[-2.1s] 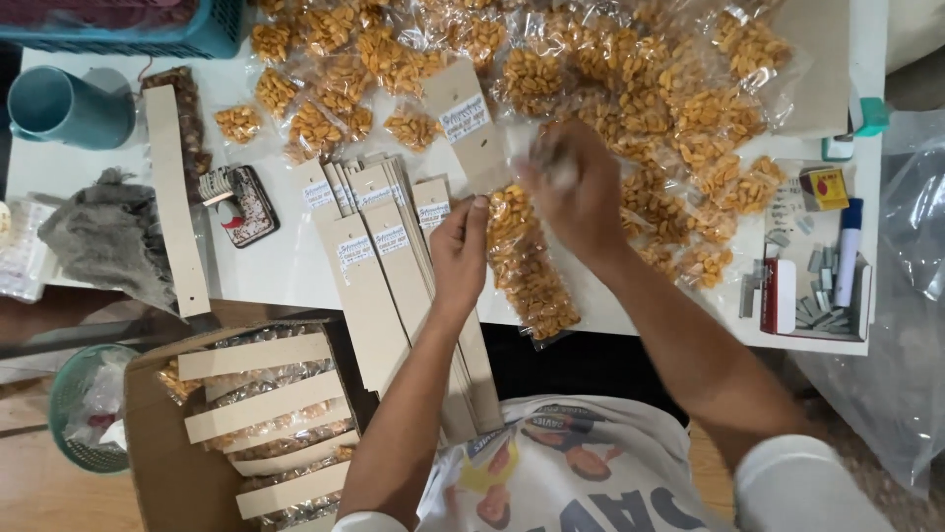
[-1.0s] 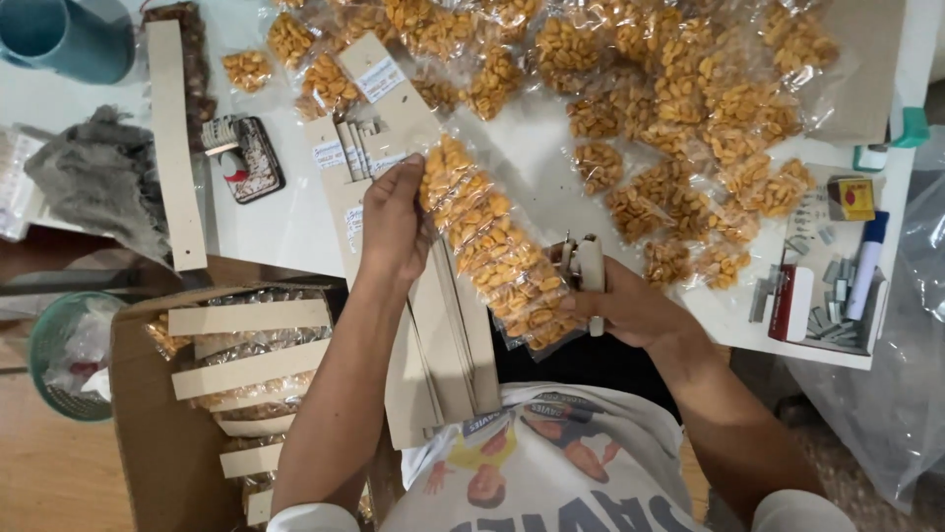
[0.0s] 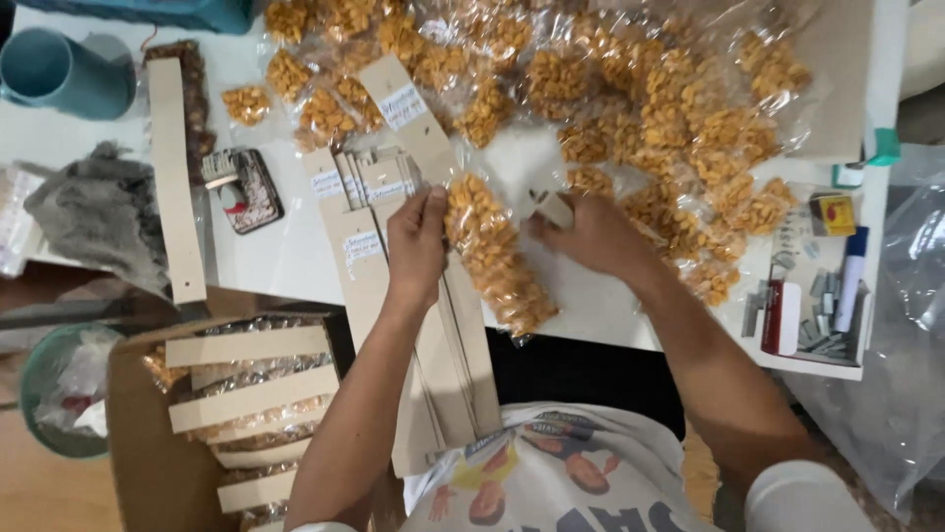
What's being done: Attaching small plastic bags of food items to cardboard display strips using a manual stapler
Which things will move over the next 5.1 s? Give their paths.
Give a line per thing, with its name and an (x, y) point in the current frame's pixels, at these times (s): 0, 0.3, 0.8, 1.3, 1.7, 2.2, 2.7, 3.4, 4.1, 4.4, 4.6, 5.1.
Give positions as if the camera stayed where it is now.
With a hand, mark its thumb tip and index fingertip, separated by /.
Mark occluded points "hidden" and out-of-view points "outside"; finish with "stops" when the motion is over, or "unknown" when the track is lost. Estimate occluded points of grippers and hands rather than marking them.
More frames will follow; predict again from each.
beige manual stapler: (552, 210) (541, 113) (513, 261) (552, 114) (521, 114) (557, 100) (535, 150) (539, 146) (553, 143) (586, 114) (542, 122) (621, 164)
labelled cardboard strip filled with snack bags: (461, 204) (464, 213) (495, 207) (508, 218) (493, 221) (480, 218) (503, 221) (508, 236) (509, 233) (510, 230) (521, 233) (435, 304)
small clear bag of orange snacks: (555, 81) (548, 74) (484, 208) (514, 213) (493, 217) (480, 217) hidden hidden hidden hidden hidden hidden
small clear bag of orange snacks: hidden hidden hidden hidden (493, 96) (501, 98) (507, 211) (508, 227) (509, 225) (511, 222) (516, 222) (464, 345)
left hand: (435, 192)/(452, 205) (440, 199)/(455, 211) (422, 172)/(478, 169) (479, 195)/(502, 203) (458, 204)/(467, 233) (449, 201)/(431, 167) (435, 191)/(475, 173) (482, 207)/(500, 192) (481, 205)/(500, 222) (484, 202)/(478, 246) (494, 206)/(513, 197) (405, 315)/(415, 342)
right hand: (534, 238)/(546, 235) (561, 101)/(561, 79) (497, 224)/(501, 221) (528, 96)/(502, 114) (482, 126)/(497, 158) (549, 104)/(557, 79) (506, 167)/(512, 152) (506, 184)/(512, 175) (514, 156)/(518, 159) (564, 100)/(547, 100) (533, 86)/(505, 109) (579, 174)/(569, 165)

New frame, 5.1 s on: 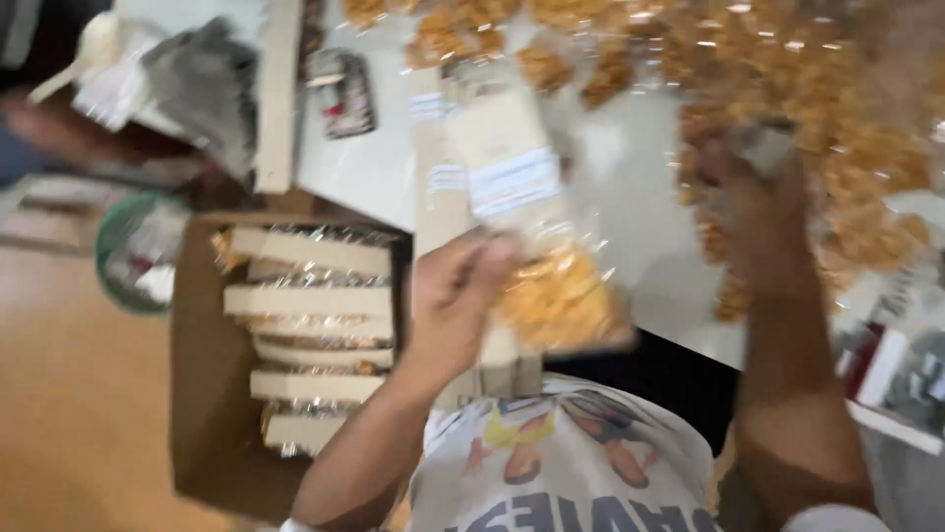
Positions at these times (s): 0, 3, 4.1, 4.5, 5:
beige manual stapler: (762, 148) (774, 160) (657, 180) (716, 234) (647, 247)
long labelled cardboard strip: (443, 222) (443, 222) (443, 222) (445, 251) (587, 40)
small clear bag of orange snacks: hidden hidden hidden (726, 163) (610, 278)
left hand: (507, 246)/(506, 278) (553, 306)/(543, 259) (460, 365)/(417, 329) (428, 353)/(419, 354) (572, 210)/(594, 220)
right hand: (708, 149)/(699, 136) (749, 140)/(817, 76) (678, 233)/(639, 185) (720, 207)/(737, 202) (621, 263)/(646, 228)

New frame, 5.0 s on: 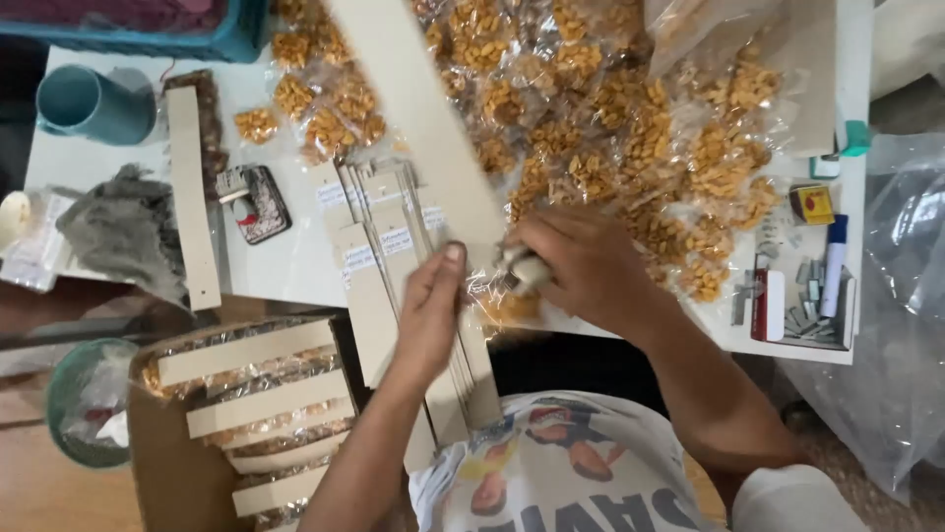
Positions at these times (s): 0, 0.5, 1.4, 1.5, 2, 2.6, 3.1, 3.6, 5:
beige manual stapler: (523, 266) (554, 179) (511, 157) (532, 218) (519, 198) (463, 157) (507, 219) (479, 208) (472, 204)
long labelled cardboard strip: (421, 118) (439, 115) (465, 113) (449, 124) (415, 124) (409, 132) (367, 164) (406, 147) (403, 153)
small clear bag of orange snacks: (505, 300) (493, 252) (498, 254) (490, 262) (469, 257) (459, 249) (446, 286) (455, 291) (460, 291)
small clear bag of orange snacks: (505, 258) (505, 258) (505, 258) (505, 258) (505, 258) (505, 258) (505, 258) (459, 266) (457, 269)
left hand: (457, 252)/(482, 254) (475, 224)/(482, 189) (474, 242)/(460, 210) (462, 253)/(468, 247) (434, 222)/(458, 224) (443, 242)/(459, 254) (420, 269)/(424, 251) (409, 231)/(452, 234) (435, 232)/(454, 234)
right hand: (504, 285)/(519, 250) (506, 204)/(509, 177) (498, 153)/(481, 166) (518, 221)/(521, 194) (501, 228)/(502, 212) (475, 131)/(456, 137) (517, 238)/(519, 213) (458, 233)/(467, 208) (454, 224)/(473, 217)

